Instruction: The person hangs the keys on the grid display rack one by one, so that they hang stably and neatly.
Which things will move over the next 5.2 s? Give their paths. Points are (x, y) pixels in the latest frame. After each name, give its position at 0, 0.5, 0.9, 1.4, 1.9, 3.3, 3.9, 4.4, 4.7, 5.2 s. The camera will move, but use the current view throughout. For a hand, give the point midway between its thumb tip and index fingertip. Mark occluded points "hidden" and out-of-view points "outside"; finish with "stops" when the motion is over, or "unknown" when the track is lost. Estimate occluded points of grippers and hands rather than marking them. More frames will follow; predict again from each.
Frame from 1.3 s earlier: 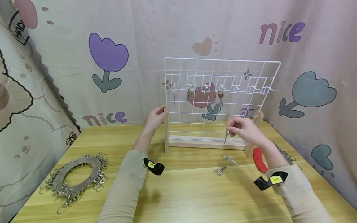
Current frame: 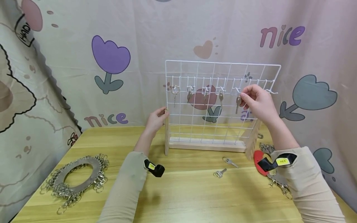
silver key with small ring: (220, 173) (220, 173) (220, 173) (220, 173) (220, 173) (220, 173) (216, 174) (215, 174) (219, 172) (230, 160)
right hand: (239, 94) (240, 93) (240, 92) (239, 93) (238, 104) (216, 172) (212, 179) (213, 177) (215, 170) (228, 157)

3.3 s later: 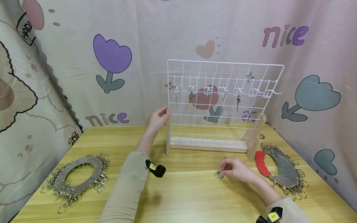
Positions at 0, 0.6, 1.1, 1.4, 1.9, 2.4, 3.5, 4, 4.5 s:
silver key with small ring: (220, 175) (218, 175) (217, 174) (221, 172) (232, 161) (244, 146) (259, 119) (259, 108) (259, 104)
right hand: (217, 173) (214, 179) (214, 178) (217, 171) (230, 158) (243, 143) (262, 109) (262, 100) (264, 94)

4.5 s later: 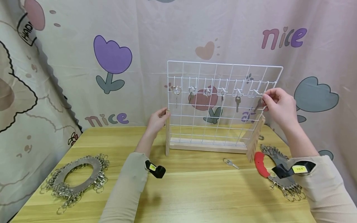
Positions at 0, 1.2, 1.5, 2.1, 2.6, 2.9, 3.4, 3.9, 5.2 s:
silver key with small ring: (230, 163) (230, 163) (230, 163) (230, 163) (230, 163) (225, 161) (225, 161) (228, 163) (239, 152)
right hand: (263, 95) (257, 112) (249, 126) (232, 152) (223, 161) (223, 163) (222, 163) (225, 161) (239, 150)

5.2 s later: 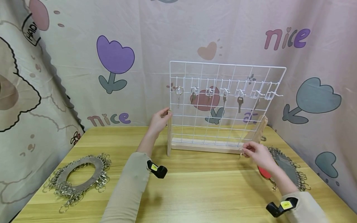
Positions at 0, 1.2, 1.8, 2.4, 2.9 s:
silver key with small ring: (242, 152) (275, 120) (281, 106) (278, 105) (272, 104)
right hand: (241, 150) (276, 114) (284, 100) (282, 98) (280, 106)

